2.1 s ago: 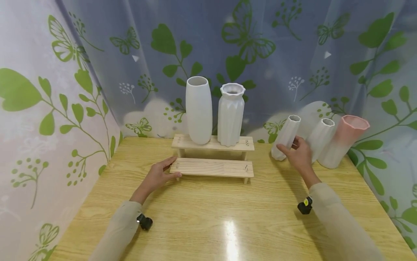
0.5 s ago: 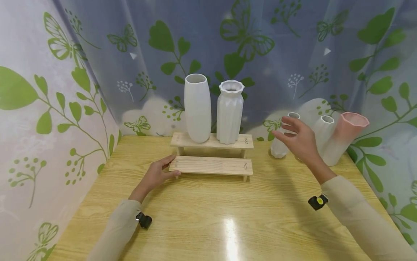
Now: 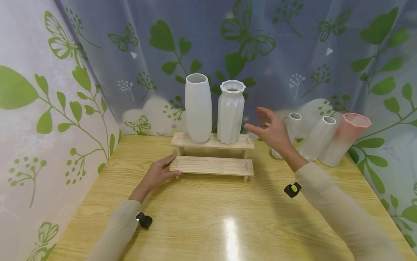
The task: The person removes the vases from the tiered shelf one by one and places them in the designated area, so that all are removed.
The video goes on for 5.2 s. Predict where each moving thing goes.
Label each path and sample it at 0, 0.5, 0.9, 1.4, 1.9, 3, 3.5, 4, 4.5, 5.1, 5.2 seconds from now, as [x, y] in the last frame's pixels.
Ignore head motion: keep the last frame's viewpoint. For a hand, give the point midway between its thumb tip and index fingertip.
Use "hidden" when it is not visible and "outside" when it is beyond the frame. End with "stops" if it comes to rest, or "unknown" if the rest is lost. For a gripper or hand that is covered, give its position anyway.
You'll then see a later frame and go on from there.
white ribbed vase with scalloped rim: [231, 112] [231, 112] [231, 112] [231, 112] [231, 113] [252, 122] [268, 129] [287, 133] [306, 143] [325, 153] [329, 155]
right hand: [249, 117] [234, 116] [229, 117] [229, 117] [230, 117] [247, 127] [260, 134] [277, 138] [296, 147] [315, 156] [319, 157]

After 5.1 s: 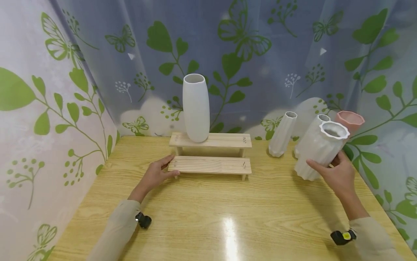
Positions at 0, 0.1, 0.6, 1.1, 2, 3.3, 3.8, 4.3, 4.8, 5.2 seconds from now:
white ribbed vase with scalloped rim: [321, 151] [325, 153] [334, 156] [336, 158] stops
right hand: [311, 153] [314, 155] [322, 159] [324, 161] [325, 161] [332, 163] [314, 153] [286, 143] [258, 131] [242, 124]

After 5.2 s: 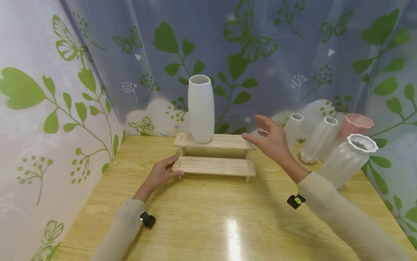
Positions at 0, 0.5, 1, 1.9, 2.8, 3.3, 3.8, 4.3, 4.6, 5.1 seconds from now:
tall smooth white vase: [201, 109] [201, 109] [201, 109] [201, 109] [207, 107] [220, 109] [236, 112] [260, 115] [275, 119] [291, 128]
right hand: [247, 126] [225, 119] [212, 114] [203, 115] [208, 114] [219, 117] [235, 119] [255, 124] [268, 128] [282, 135]

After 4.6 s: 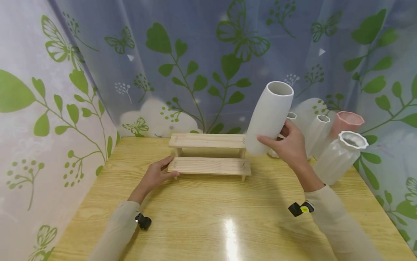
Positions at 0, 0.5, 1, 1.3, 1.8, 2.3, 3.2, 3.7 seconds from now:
tall smooth white vase: [268, 118] [285, 127] [292, 138] [296, 143] [299, 150] [299, 153] [304, 153] [304, 153]
right hand: [262, 127] [276, 134] [284, 143] [288, 148] [292, 154] [292, 156] [297, 157] [307, 157]

